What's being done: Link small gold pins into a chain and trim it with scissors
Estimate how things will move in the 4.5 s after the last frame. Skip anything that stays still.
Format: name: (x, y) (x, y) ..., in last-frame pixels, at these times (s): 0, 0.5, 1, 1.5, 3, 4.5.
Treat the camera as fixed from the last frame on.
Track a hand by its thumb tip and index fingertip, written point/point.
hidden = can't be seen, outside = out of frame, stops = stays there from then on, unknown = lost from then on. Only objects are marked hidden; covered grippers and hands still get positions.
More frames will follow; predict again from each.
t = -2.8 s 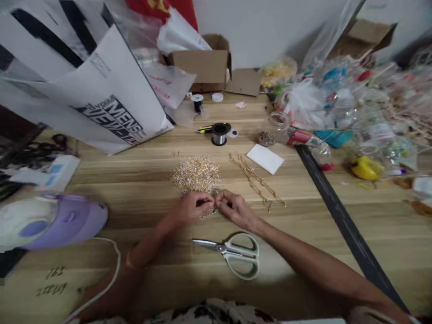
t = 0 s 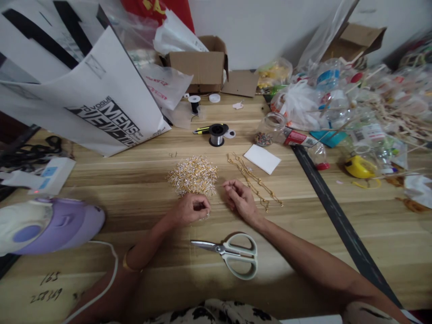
left hand: (211, 213)/(208, 215) (210, 210)/(208, 213) (210, 210)/(208, 212) (208, 205)/(207, 208) (205, 198)/(204, 202) (208, 201)/(207, 204)
right hand: (226, 187)/(224, 188) (226, 194)/(222, 187) (215, 208)/(208, 207) (215, 206)/(210, 207) (212, 212)/(208, 211) (217, 210)/(216, 212)

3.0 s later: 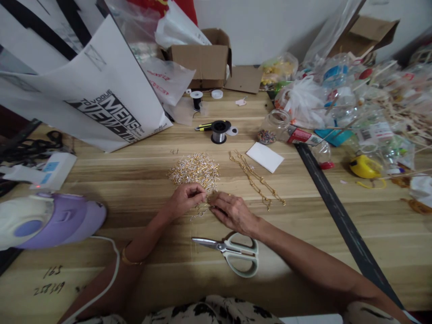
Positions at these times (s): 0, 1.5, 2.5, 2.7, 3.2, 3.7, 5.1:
left hand: (207, 195)/(205, 200) (210, 198)/(208, 202) (210, 199)/(209, 202) (209, 199)/(209, 201) (211, 199)/(208, 203) (214, 200)/(210, 204) (214, 202)/(211, 203)

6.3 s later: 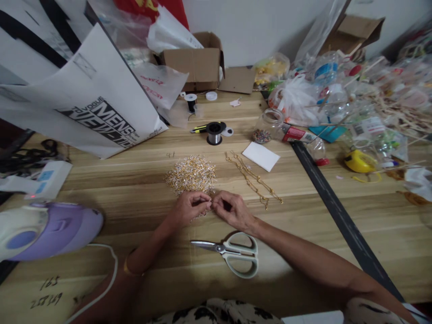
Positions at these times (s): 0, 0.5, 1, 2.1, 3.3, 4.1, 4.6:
left hand: (212, 205)/(211, 204) (212, 201)/(212, 206) (211, 204)/(211, 205) (205, 192)/(203, 196) (206, 198)/(207, 198) (196, 201)/(200, 204) (182, 206)/(191, 209)

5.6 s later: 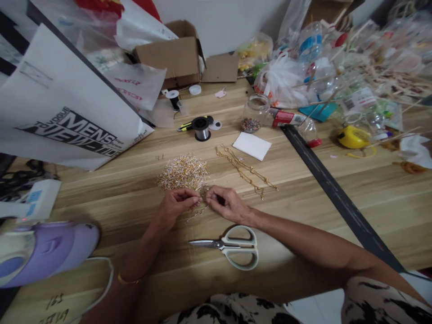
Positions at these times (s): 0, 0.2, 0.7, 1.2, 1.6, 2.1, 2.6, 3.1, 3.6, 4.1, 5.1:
left hand: (202, 199)/(200, 199) (200, 199)/(199, 198) (203, 200)/(201, 198) (203, 200)/(203, 200) (202, 201)/(203, 201) (203, 202)/(204, 202) (205, 202)/(205, 195) (204, 200)/(205, 199) (203, 200)/(205, 202) (202, 198)/(203, 200) (207, 204)/(208, 205)

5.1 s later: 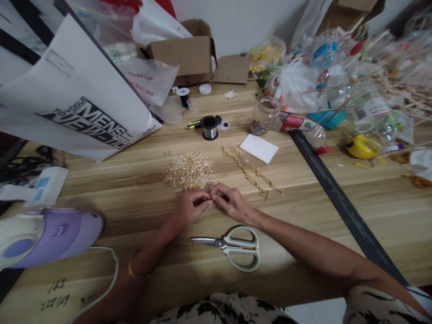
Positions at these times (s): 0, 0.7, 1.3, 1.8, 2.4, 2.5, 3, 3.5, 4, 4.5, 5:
left hand: (212, 202)/(213, 203) (211, 201)/(210, 205) (207, 200)/(205, 204) (209, 199)/(206, 201) (209, 198)/(206, 199) (209, 197)/(205, 199) (206, 193)/(202, 195) (205, 194)/(202, 196) (207, 195)/(205, 197) (208, 197)/(207, 199) (210, 201)/(210, 205)

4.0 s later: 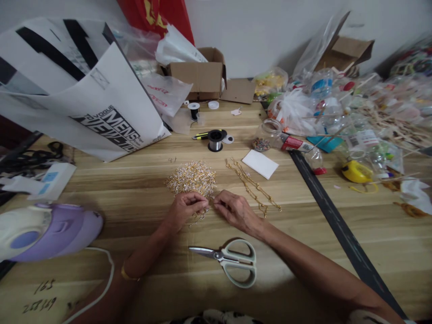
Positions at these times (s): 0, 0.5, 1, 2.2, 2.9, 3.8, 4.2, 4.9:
left hand: (210, 204)/(208, 205) (210, 206)/(209, 208) (212, 210)/(211, 214) (213, 206)/(211, 207) stops
right hand: (217, 206)/(215, 208) (216, 207)/(214, 211) (215, 207)/(213, 211) (218, 204)/(215, 195) (211, 206)/(213, 210) (212, 207)/(215, 211) stops

